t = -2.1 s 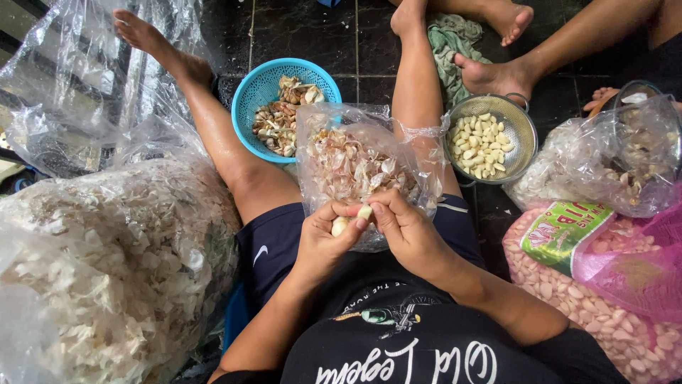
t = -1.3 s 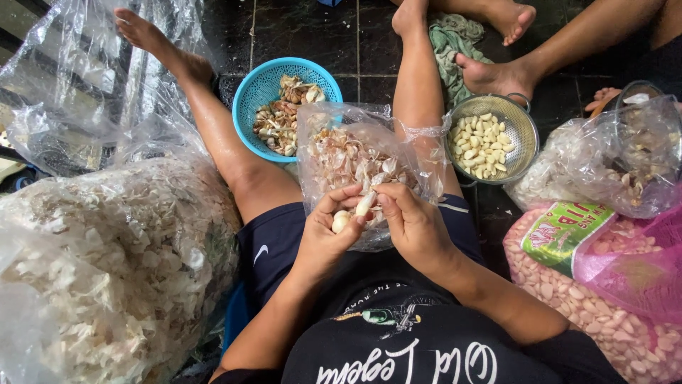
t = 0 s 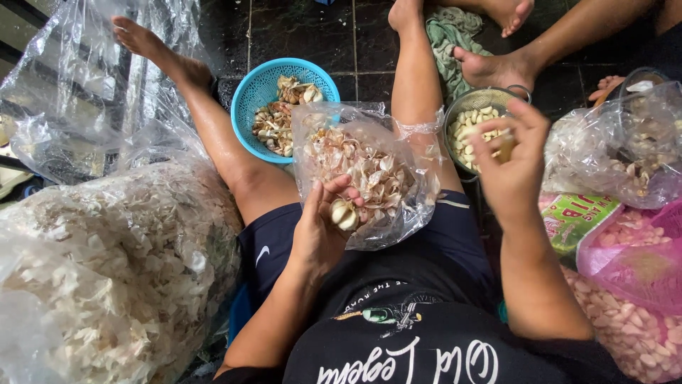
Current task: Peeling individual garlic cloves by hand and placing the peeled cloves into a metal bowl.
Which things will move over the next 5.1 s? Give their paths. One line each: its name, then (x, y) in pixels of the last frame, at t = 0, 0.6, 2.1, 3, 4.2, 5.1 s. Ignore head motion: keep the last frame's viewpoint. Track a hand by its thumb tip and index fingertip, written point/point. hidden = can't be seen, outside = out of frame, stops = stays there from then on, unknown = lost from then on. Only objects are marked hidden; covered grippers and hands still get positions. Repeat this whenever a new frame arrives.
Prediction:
small wooden-handled knife: (503, 148) (378, 222) hidden hidden hidden hidden
left hand: (315, 180)/(349, 176) (335, 199)/(333, 176) (373, 216)/(361, 198) (377, 220)/(369, 209) (366, 214)/(358, 197) (364, 211)/(356, 193)
right hand: (471, 140)/(513, 103) (352, 224)/(352, 194) (390, 207)/(371, 199) (383, 210)/(370, 208) (383, 206)/(379, 197) (378, 210)/(364, 197)

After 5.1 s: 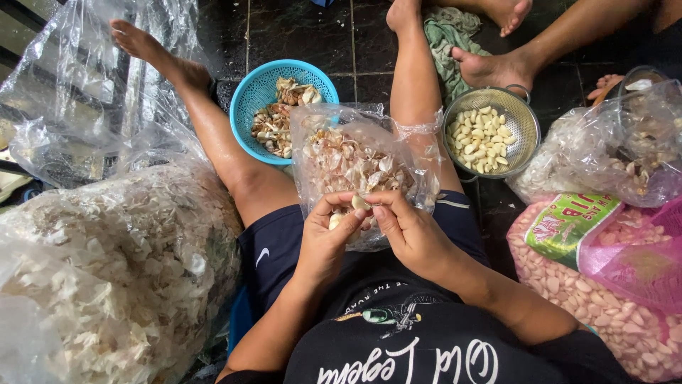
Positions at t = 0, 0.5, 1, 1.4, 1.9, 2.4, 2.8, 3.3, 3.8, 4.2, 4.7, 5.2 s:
partial garlic bulb: (336, 222) (335, 220) (347, 236) (348, 237) (350, 239) (344, 237) (359, 232) (364, 211) (371, 214) (369, 215) (362, 218) (353, 220)
garlic clove: (360, 203) (361, 202) (358, 207) (362, 209) (363, 211) (352, 206) (372, 193) hidden hidden hidden hidden hidden
small wooden-handled knife: hidden hidden hidden hidden hidden hidden (397, 198) (539, 134) (405, 213) (395, 210) (404, 199) (397, 223)
left hand: (364, 212)/(355, 194) (360, 211)/(356, 192) (355, 211)/(355, 199) (355, 211)/(358, 202) (353, 214)/(360, 202) (344, 206)/(354, 187) (354, 197)/(364, 176) (357, 221)/(355, 173) (376, 228)/(346, 175) (379, 226)/(352, 178) (355, 214)/(361, 185) (379, 220)/(375, 202)
right hand: (378, 211)/(363, 197) (381, 206)/(365, 198) (395, 189)/(380, 179) (381, 204)/(363, 197) (383, 203)/(365, 196) (395, 185)/(397, 147) (376, 202)/(381, 157) (505, 120)/(543, 93) (378, 222)/(380, 196) (374, 220)/(374, 197) (393, 209)/(382, 195) (388, 208)/(377, 191)

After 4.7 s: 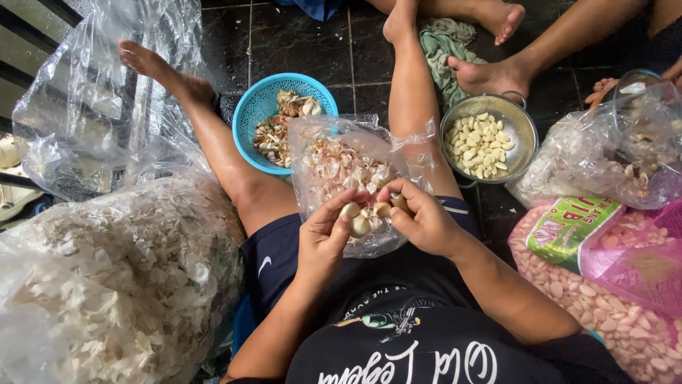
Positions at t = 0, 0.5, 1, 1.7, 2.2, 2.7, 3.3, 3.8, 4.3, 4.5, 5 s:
partial garlic bulb: (358, 222) (350, 225) (342, 227) (355, 235) (348, 230) (345, 226) (338, 223) stops
garlic clove: (383, 209) (373, 215) (362, 214) (372, 221) (369, 220) (368, 218) (358, 208) stops
small wooden-handled knife: (400, 203) (394, 227) hidden hidden hidden hidden hidden hidden hidden hidden hidden
left hand: (351, 218)/(356, 190) (375, 224)/(371, 206) (367, 223)/(356, 205) (380, 228)/(369, 218) (373, 229)/(368, 216) (362, 221)/(367, 209) (359, 219)/(351, 200) (361, 220)/(351, 203) stops
right hand: (389, 212)/(377, 199) (384, 211)/(373, 195) (382, 219)/(366, 204) (382, 214)/(374, 215) (380, 208)/(375, 220) (377, 210)/(375, 216) (380, 212)/(369, 199) (379, 212)/(361, 202) (379, 212)/(377, 209) (375, 217)/(370, 202) (376, 213)/(359, 202)

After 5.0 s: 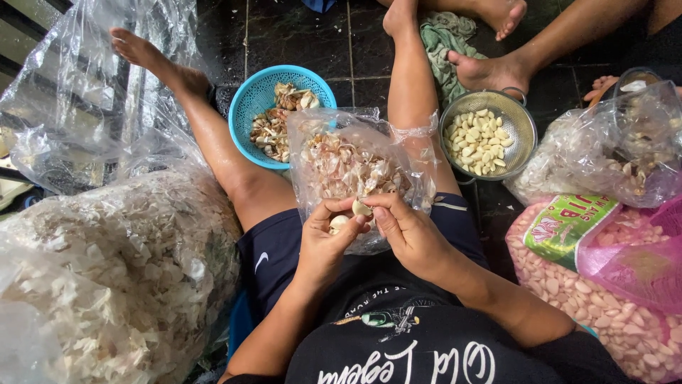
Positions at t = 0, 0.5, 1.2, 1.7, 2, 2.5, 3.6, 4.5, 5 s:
partial garlic bulb: (339, 223) (335, 222) (335, 225) (336, 226) (339, 231) (353, 216) (343, 211) (328, 217) (336, 227)
garlic clove: (362, 208) (356, 209) (360, 216) (355, 218) (352, 209) (404, 179) hidden hidden hidden
garlic clove: hidden hidden hidden hidden hidden hidden hidden (372, 214) (358, 215)
small wooden-handled knife: hidden hidden hidden hidden (400, 211) (453, 175) hidden (402, 217) hidden
left hand: (362, 220)/(355, 202) (355, 219)/(354, 197) (359, 223)/(357, 208) (358, 226)/(352, 191) (348, 215)/(347, 189) (341, 224)/(361, 178) (306, 211)/(338, 181) (350, 218)/(342, 196) (353, 218)/(358, 205)
right hand: (378, 212)/(361, 200) (378, 208)/(362, 199) (373, 209)/(357, 201) (384, 197)/(375, 186) (369, 212)/(398, 143) (420, 185)/(460, 123) (356, 228)/(349, 210) (383, 212)/(378, 198) (393, 209)/(372, 203)

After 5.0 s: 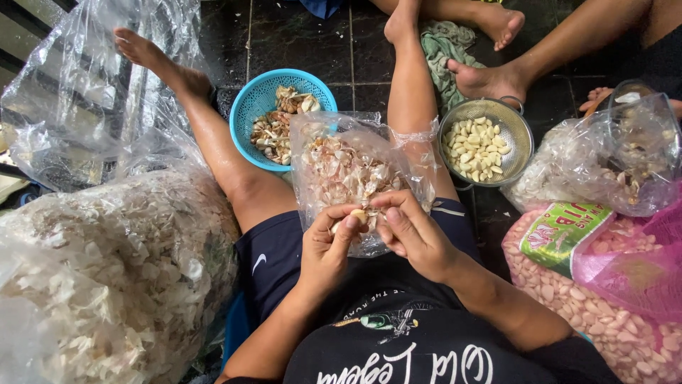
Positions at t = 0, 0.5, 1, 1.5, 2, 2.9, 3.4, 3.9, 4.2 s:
left hand: (354, 218)/(359, 206) (360, 222)/(360, 210) (368, 223)/(366, 218) (361, 216)/(368, 198) (357, 218)/(358, 204) (357, 219)/(355, 213) stops
right hand: (394, 210)/(374, 203) (383, 218)/(364, 212) (380, 215)/(365, 211) (377, 212)/(365, 208) (386, 202)/(386, 198) (381, 209)/(370, 197) (382, 212)/(366, 204) (383, 212)/(366, 210) (377, 211)/(360, 210)

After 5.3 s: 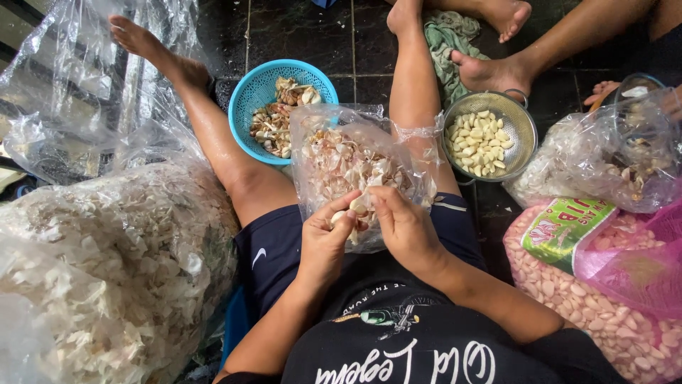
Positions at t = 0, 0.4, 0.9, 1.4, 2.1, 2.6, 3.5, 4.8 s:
partial garlic bulb: (338, 218) (343, 235) (344, 232) (342, 224) (341, 210) (348, 213) (343, 212) (341, 228)
garlic clove: (351, 214) (352, 208) (357, 222) (367, 211) hidden hidden hidden hidden
small wooden-handled knife: hidden hidden (404, 214) (390, 215) (533, 138) (475, 169) (380, 220) hidden
left hand: (356, 212)/(354, 191) (346, 210)/(354, 190) (356, 228)/(338, 173) (362, 217)/(360, 193) (293, 184)/(330, 165) (309, 210)/(322, 169) (328, 191)/(348, 202) (366, 221)/(358, 209)
right hand: (374, 200)/(366, 190) (392, 190)/(380, 184) (374, 217)/(394, 164) (372, 216)/(376, 192) (505, 129)/(537, 107) (353, 217)/(347, 201) (354, 225)/(366, 217) (388, 211)/(368, 199)

